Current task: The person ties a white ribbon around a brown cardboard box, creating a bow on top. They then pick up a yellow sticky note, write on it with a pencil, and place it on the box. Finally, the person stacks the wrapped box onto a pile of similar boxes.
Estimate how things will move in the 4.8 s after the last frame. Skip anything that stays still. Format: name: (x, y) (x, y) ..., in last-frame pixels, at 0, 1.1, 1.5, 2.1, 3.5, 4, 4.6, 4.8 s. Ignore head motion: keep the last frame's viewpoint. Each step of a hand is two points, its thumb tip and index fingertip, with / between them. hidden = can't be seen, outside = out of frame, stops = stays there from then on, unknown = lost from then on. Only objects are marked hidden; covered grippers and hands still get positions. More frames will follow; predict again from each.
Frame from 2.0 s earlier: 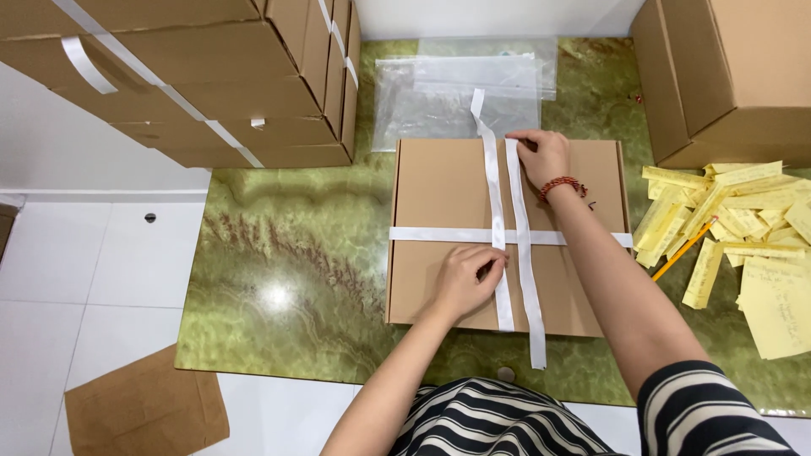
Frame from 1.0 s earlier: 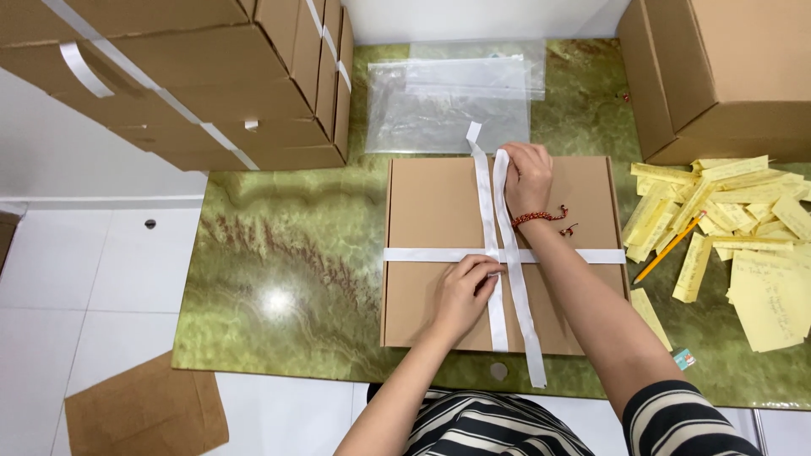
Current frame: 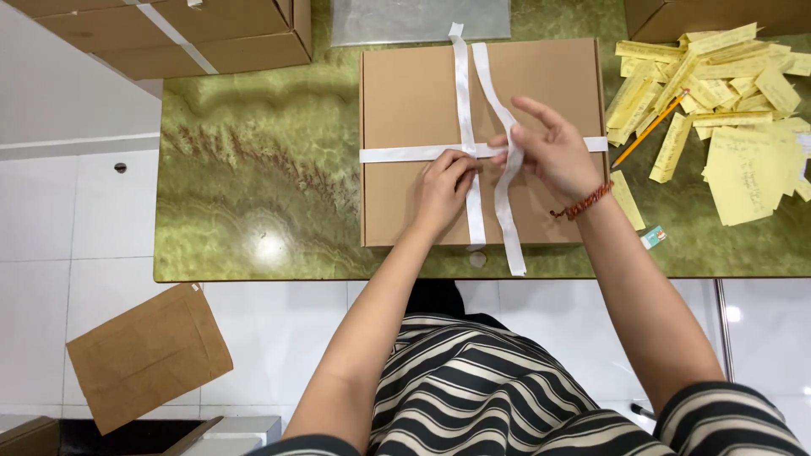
white satin ribbon: (476, 151) (478, 152) (476, 149) (479, 152) (481, 149) (477, 133) stops
left hand: (472, 171)/(478, 168) (469, 180)/(488, 176) (474, 180)/(493, 175) (471, 180)/(492, 170) (475, 146)/(472, 142) (470, 121)/(468, 114) (472, 127)/(476, 117) (473, 127)/(475, 117)
right hand: (508, 132)/(512, 99) (530, 154)/(526, 146) (505, 81)/(497, 47) (485, 64)/(478, 45) (480, 44)/(473, 43) (475, 25)/(469, 25) (480, 15)/(471, 15) (487, 39)/(481, 29)

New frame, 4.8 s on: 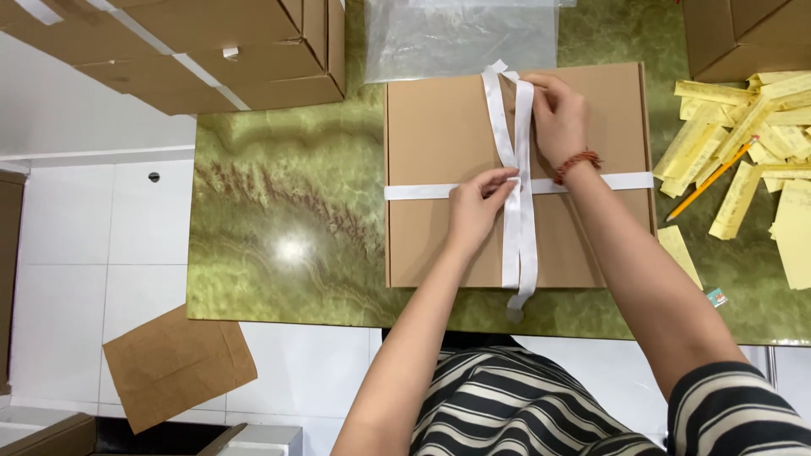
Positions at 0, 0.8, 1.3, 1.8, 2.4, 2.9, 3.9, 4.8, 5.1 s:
white satin ribbon: (521, 186) (509, 181) (515, 185) (514, 187) (507, 188) (525, 192) (497, 191) stops
left hand: (513, 182)/(516, 171) (504, 177)/(498, 158) (509, 185)/(509, 167) (507, 171)/(511, 159) (493, 168)/(494, 155) (534, 197)/(519, 212) (483, 201)/(484, 196) (474, 193)/(473, 192) (497, 219)/(487, 188)
right hand: (533, 87)/(526, 76) (514, 178)/(517, 174) (521, 209)/(522, 203) (522, 223)/(526, 242) (523, 236)/(522, 243) (530, 226)/(527, 222) (559, 91)/(550, 107) (516, 220)/(516, 190) (515, 213)/(516, 207)

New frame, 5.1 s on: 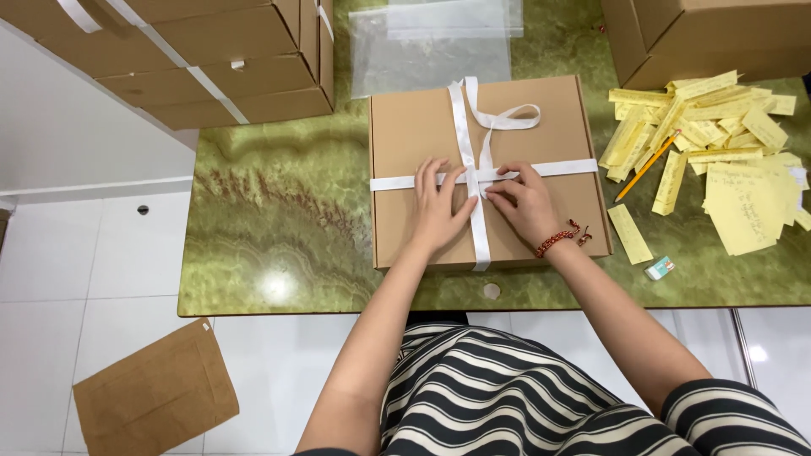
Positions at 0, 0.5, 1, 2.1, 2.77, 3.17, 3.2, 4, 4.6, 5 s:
left hand: (474, 198)/(463, 170) (476, 213)/(471, 178) (476, 211)/(468, 175) (475, 208)/(452, 177) (453, 185)/(445, 189) (464, 194)/(456, 201) (463, 194)/(455, 201) (447, 186)/(440, 185) (467, 199)/(445, 166) (479, 207)/(469, 176)
right hand: (490, 195)/(490, 189) (511, 205)/(505, 203) (511, 264)/(504, 269) (493, 175)/(488, 173) (473, 147)/(463, 154) (470, 217)/(461, 218) (471, 208)/(462, 207) (494, 187)/(479, 198) (504, 227)/(486, 233) (486, 191)/(482, 193)

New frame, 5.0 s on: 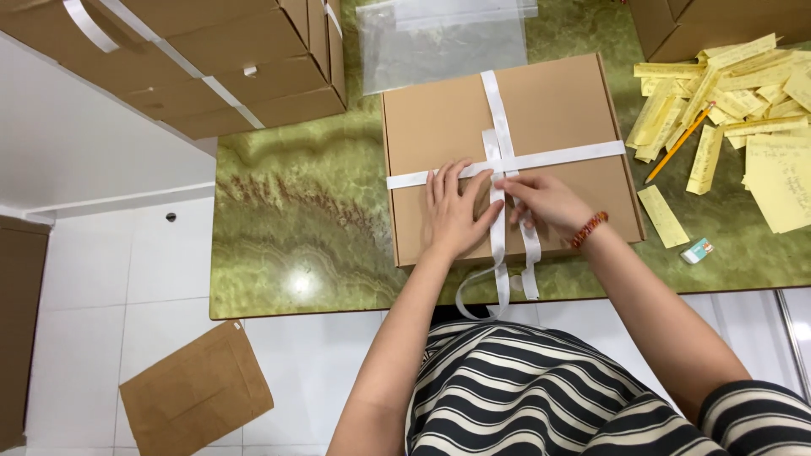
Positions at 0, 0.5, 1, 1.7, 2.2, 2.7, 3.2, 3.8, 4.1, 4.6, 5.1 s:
flat brown cardboard box: (504, 161) (504, 161) (504, 161) (504, 161) (504, 161) (504, 161) (504, 161) (500, 161) (503, 168) (504, 177) (501, 180)
white satin ribbon: (501, 165) (500, 167) (490, 170) (495, 166) (498, 161) (498, 164) (496, 166) (501, 161) (501, 173) (509, 186) (506, 189)
left hand: (499, 204)/(487, 172) (493, 202)/(476, 167) (476, 169)/(451, 147) (487, 64)/(476, 56) (526, 188)/(501, 178) (520, 180)/(509, 180) (519, 177)/(505, 177) (503, 181)/(497, 176) (487, 185)/(503, 170) (491, 197)/(497, 197) (490, 200)/(497, 198)
right hand: (506, 187)/(501, 188) (491, 145)/(496, 131) (469, 116)/(473, 111) (479, 111)/(488, 121) (481, 110)/(484, 110) (480, 105)/(483, 106) (474, 107)/(477, 109) (504, 84)/(500, 95) (561, 121)/(558, 132) (614, 174)/(621, 170) (541, 200)/(550, 193)

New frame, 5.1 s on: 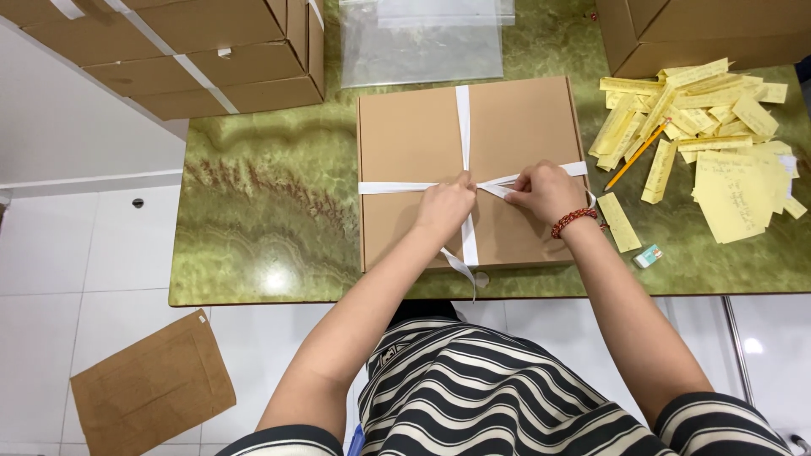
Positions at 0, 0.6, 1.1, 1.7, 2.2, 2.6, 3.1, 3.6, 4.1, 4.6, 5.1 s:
flat brown cardboard box: (470, 176) (465, 195) (460, 208) stops
white satin ribbon: (475, 185) (461, 203) (456, 213) (455, 212) (459, 224) (456, 220) (451, 217) (457, 212) (457, 214) (456, 220) (468, 220)
left hand: (460, 195)/(466, 194) (448, 208)/(441, 207) (438, 213)/(438, 217) (460, 169)/(462, 183) (456, 207)/(463, 208) (460, 212)/(468, 203) (467, 221)/(472, 210) (466, 217)/(455, 200) (469, 217)/(473, 203) (463, 213)/(468, 216) (476, 226)/(478, 227)
right hand: (507, 197)/(516, 191) (512, 229)/(511, 237) (500, 218)/(496, 229) (477, 176)/(475, 198) (474, 205)/(463, 207) (464, 213)/(452, 201) (465, 223)/(448, 208) (462, 223)/(472, 206) (458, 228)/(456, 226) (464, 223)/(460, 225) (478, 221)/(474, 219)

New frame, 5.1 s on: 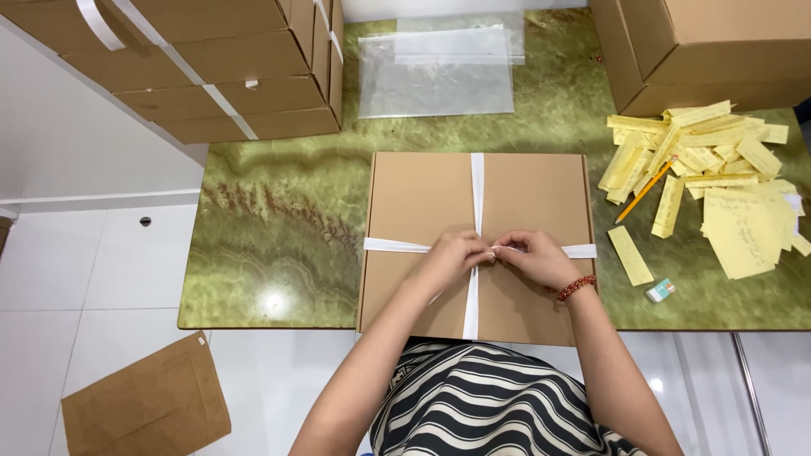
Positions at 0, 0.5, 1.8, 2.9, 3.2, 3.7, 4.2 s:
left hand: (493, 256)/(494, 257) (484, 252)/(493, 246) (463, 267)/(459, 270) (469, 224)/(465, 189) (456, 268)/(463, 251) (483, 250)/(480, 241) (487, 235)/(485, 232)
right hand: (495, 251)/(490, 249) (498, 248)/(491, 240) (509, 214)/(508, 210) (513, 272)/(514, 262) (509, 267)/(506, 257) (506, 233)/(504, 222) (509, 246)/(514, 236)

